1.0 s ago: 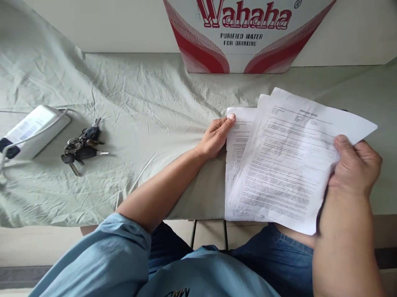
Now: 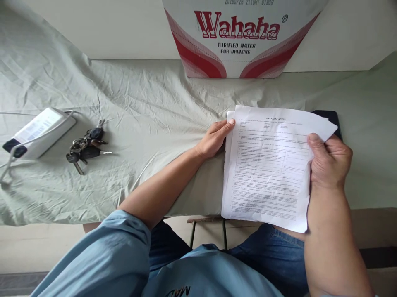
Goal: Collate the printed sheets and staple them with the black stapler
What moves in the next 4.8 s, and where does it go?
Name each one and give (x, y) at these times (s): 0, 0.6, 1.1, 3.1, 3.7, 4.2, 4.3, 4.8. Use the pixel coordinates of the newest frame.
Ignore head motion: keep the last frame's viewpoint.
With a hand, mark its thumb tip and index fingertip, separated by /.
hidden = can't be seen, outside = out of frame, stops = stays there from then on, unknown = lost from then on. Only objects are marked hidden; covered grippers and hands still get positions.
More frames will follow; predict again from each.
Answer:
stack of printed sheets: (270, 167) (269, 161) (266, 167) (311, 143) (266, 173) (262, 197) (268, 206) (274, 204)
right hand: (307, 135)/(307, 132) (310, 135)/(317, 142) (302, 137)/(307, 144) (320, 171)/(336, 154) (351, 175)/(329, 153) (279, 161)/(280, 168) (281, 163)/(283, 170) (285, 161)/(289, 169)

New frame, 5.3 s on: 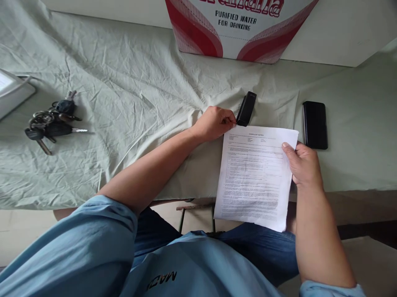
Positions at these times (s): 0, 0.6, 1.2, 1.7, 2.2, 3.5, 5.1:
stack of printed sheets: (256, 177) (256, 177) (256, 176) (251, 196) (257, 160) (269, 135) (259, 150)
left hand: (231, 125)/(233, 127) (232, 120)/(242, 111) (236, 120)/(244, 119) (236, 113)/(242, 105) unknown
right hand: (279, 142)/(280, 148) (280, 143)/(288, 153) (281, 143)/(285, 151) (274, 160)/(274, 160) (286, 135)/(289, 131) (302, 127)/(309, 129) unknown

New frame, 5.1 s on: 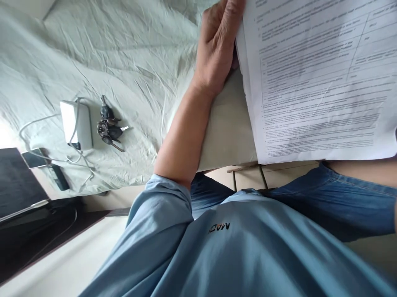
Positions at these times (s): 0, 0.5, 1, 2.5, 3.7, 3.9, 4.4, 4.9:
stack of printed sheets: (323, 70) (335, 57) (336, 56) (317, 12) (302, 19) (301, 24) (275, 125) (250, 152)
left hand: outside/(241, 38) outside/(227, 36) outside/(240, 52) outside/(256, 26) outside/(244, 33) outside/(244, 32) (251, 151)/(246, 152) (236, 165)/(234, 169)

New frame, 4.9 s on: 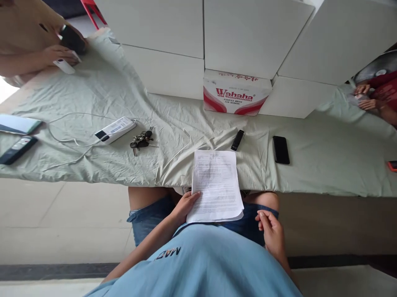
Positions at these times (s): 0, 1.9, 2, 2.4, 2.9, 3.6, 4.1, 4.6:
stack of printed sheets: (215, 186) (237, 172) (237, 172) (238, 176) (242, 174) (239, 175) (236, 174) (236, 175)
right hand: (261, 210)/(256, 214) (260, 166)/(261, 171) (262, 166)/(262, 171) (262, 166)/(262, 170) (269, 165)/(268, 169) (263, 166)/(263, 169) (256, 167)/(259, 167) (259, 165)/(261, 166)

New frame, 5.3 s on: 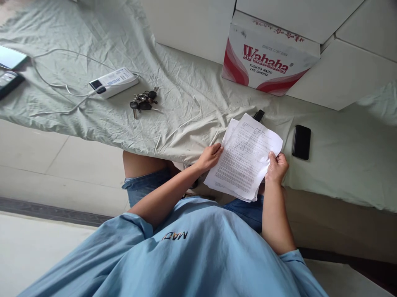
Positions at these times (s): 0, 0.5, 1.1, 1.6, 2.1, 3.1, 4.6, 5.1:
stack of printed sheets: (244, 158) (244, 157) (243, 157) (242, 158) (238, 160) (255, 160) (249, 138) (248, 151)
left hand: (223, 147)/(216, 153) (223, 143)/(219, 151) (225, 144)/(224, 149) (226, 146)/(223, 150) unknown
right hand: (270, 150)/(271, 155) (270, 148)/(270, 156) (269, 150)/(270, 157) (270, 150)/(273, 160) (261, 148)/(266, 157) (258, 182)/(261, 174) (263, 153)/(266, 148) (272, 165)/(267, 164)

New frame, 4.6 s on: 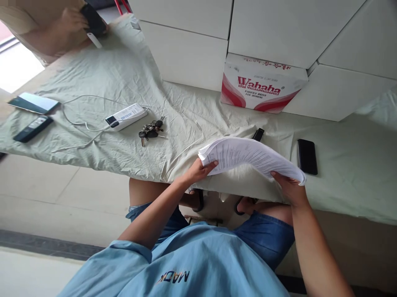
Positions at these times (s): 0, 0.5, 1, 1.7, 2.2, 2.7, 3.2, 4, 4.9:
stack of printed sheets: (251, 157) (252, 171) (266, 195) (281, 198) (275, 200) (270, 201) (273, 197) (262, 198) (254, 193)
black stapler: (258, 135) (258, 135) (258, 135) (239, 135) (233, 149) (235, 153) (239, 151) stops
left hand: (219, 163)/(215, 158) (221, 166)/(214, 175) (229, 154)/(228, 159) (240, 139)/(232, 142) (235, 147)/(231, 158) (239, 153)/(233, 162) (243, 149)/(236, 161) (243, 152)/(235, 151) (208, 165)/(210, 159)
right hand: (268, 171)/(271, 165) (279, 184)/(274, 182) (282, 205)/(281, 202) (288, 214)/(288, 208) unknown

